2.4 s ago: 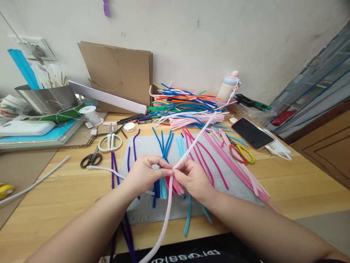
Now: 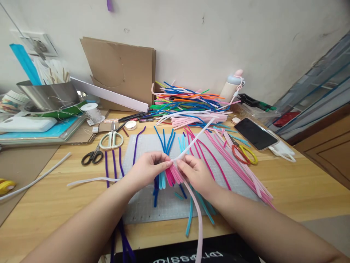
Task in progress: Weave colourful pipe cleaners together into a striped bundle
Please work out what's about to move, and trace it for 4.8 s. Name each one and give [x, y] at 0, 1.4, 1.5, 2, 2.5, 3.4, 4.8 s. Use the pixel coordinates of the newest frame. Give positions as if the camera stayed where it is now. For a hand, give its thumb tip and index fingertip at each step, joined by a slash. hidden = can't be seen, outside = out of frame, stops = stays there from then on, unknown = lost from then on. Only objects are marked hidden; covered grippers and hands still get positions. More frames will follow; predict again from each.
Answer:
striped woven pipe cleaner bundle: [170, 175] [169, 181] [169, 182] [171, 181] [167, 178] [167, 187] [163, 169]
left hand: [173, 163]/[171, 166] [171, 172]/[171, 175] [172, 173]/[170, 177] [173, 174]/[172, 177] [173, 169]/[172, 170] [174, 175]/[174, 179] [167, 160]/[165, 163]
right hand: [178, 160]/[181, 170] [176, 172]/[177, 175] [176, 174]/[178, 178] [175, 174]/[180, 178] [176, 170]/[177, 174] [177, 176]/[182, 180] [172, 164]/[176, 165]

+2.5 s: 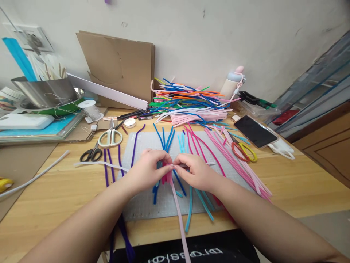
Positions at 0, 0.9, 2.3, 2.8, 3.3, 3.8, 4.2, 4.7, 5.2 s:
striped woven pipe cleaner bundle: [167, 175] [167, 184] [162, 166] [160, 163] [157, 164] [158, 165] stops
left hand: [173, 167]/[172, 167] [174, 173]/[174, 176] [166, 158]/[164, 161] [165, 151]/[163, 152] [163, 148]/[161, 151] [163, 150]/[161, 154] [163, 146]/[165, 151] [166, 152]/[164, 157] [164, 148]/[161, 153]
right hand: [176, 168]/[176, 171] [177, 174]/[182, 178] [171, 162]/[175, 163] [169, 164]/[171, 168] [167, 169]/[168, 173] [166, 170]/[167, 175] [166, 169]/[167, 176] [167, 167]/[168, 172] [170, 163]/[170, 169]

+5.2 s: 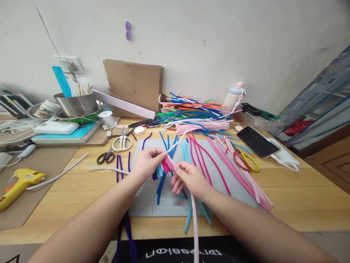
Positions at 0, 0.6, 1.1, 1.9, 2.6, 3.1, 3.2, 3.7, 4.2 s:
striped woven pipe cleaner bundle: [165, 167] [165, 170] [165, 169] [166, 162] [165, 171] [165, 161] [168, 163] [170, 165] [177, 165]
left hand: [168, 153]/[166, 157] [171, 158]/[168, 161] [171, 158]/[169, 157] [159, 150]/[162, 145] [171, 162]/[169, 163] [168, 151]/[164, 154] [171, 154]/[166, 156] [171, 160]/[171, 161] [176, 177]/[185, 174]
right hand: [173, 166]/[173, 172] [173, 167]/[174, 174] [173, 168]/[175, 172] [175, 163]/[177, 169] [172, 169]/[174, 172] [176, 166]/[176, 158] [179, 162]/[178, 157] [181, 157]/[180, 160] [180, 161]/[178, 169]

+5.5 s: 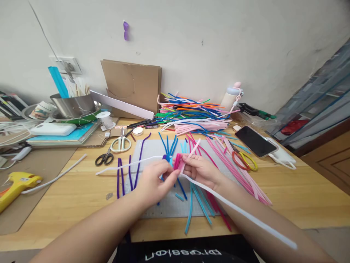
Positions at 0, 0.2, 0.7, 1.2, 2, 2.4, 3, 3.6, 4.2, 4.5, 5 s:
striped woven pipe cleaner bundle: [175, 162] [172, 163] [166, 161] [161, 157] [166, 156] [167, 158] [168, 159] [168, 160] [168, 161] [164, 157] [164, 156]
left hand: [179, 172]/[176, 180] [184, 173]/[185, 189] [179, 165]/[180, 171] [175, 161]/[177, 168] [179, 168]/[175, 173] [178, 172]/[174, 176] [178, 173]/[173, 178] [177, 173]/[171, 179] [178, 172]/[174, 178] [175, 164]/[171, 173] [178, 163]/[175, 171]
right hand: [181, 158]/[178, 156] [182, 157]/[179, 155] [179, 162]/[176, 167] [179, 162]/[178, 162] [181, 169]/[180, 169] [180, 173]/[180, 176] [181, 173]/[181, 175] [183, 174]/[182, 176] [184, 173]/[184, 175] [184, 166]/[181, 163] [177, 161]/[178, 164]

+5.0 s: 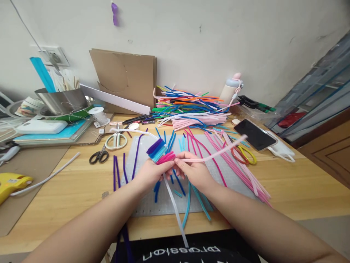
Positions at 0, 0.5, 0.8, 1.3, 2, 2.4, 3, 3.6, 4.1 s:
striped woven pipe cleaner bundle: [161, 153] [165, 148] [161, 144] [169, 148] [172, 148] [172, 150] [174, 146] [167, 150] [168, 151]
left hand: [176, 160]/[172, 168] [173, 157]/[170, 164] [169, 153]/[166, 160] [172, 157]/[170, 161] [170, 158]/[168, 164] [170, 159]/[167, 166] [167, 153]/[166, 156] [172, 159]/[170, 165] [173, 161]/[171, 166]
right hand: [175, 158]/[175, 160] [181, 150]/[181, 154] [183, 156]/[187, 167] [177, 162]/[175, 165] [177, 159]/[182, 166] [176, 161]/[185, 166] [178, 155]/[184, 162] [175, 164]/[177, 165] [176, 165]/[179, 167]

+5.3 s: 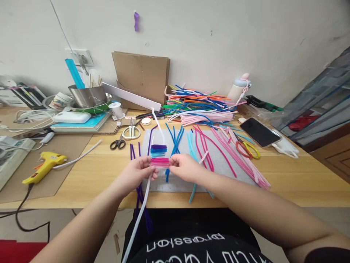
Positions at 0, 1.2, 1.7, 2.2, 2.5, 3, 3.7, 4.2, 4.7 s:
striped woven pipe cleaner bundle: [159, 156] [168, 137] [143, 160] [136, 169] [136, 178] stops
bunch of purple pipe cleaners: [139, 192] [158, 164] [157, 156] stops
left hand: [160, 167]/[161, 165] [154, 132]/[154, 141] [138, 166]/[138, 162] [134, 179]/[131, 169] [131, 187]/[129, 181] [125, 186]/[131, 186] [130, 197]/[133, 189] [129, 198]/[134, 192] [129, 198]/[134, 193]
right hand: [171, 168]/[171, 169] [178, 143]/[181, 144] [158, 174]/[156, 175] [150, 179]/[149, 179] [148, 190]/[149, 192] [148, 187]/[148, 188] [149, 190]/[148, 192] [152, 191]/[150, 193] [155, 188]/[150, 189]

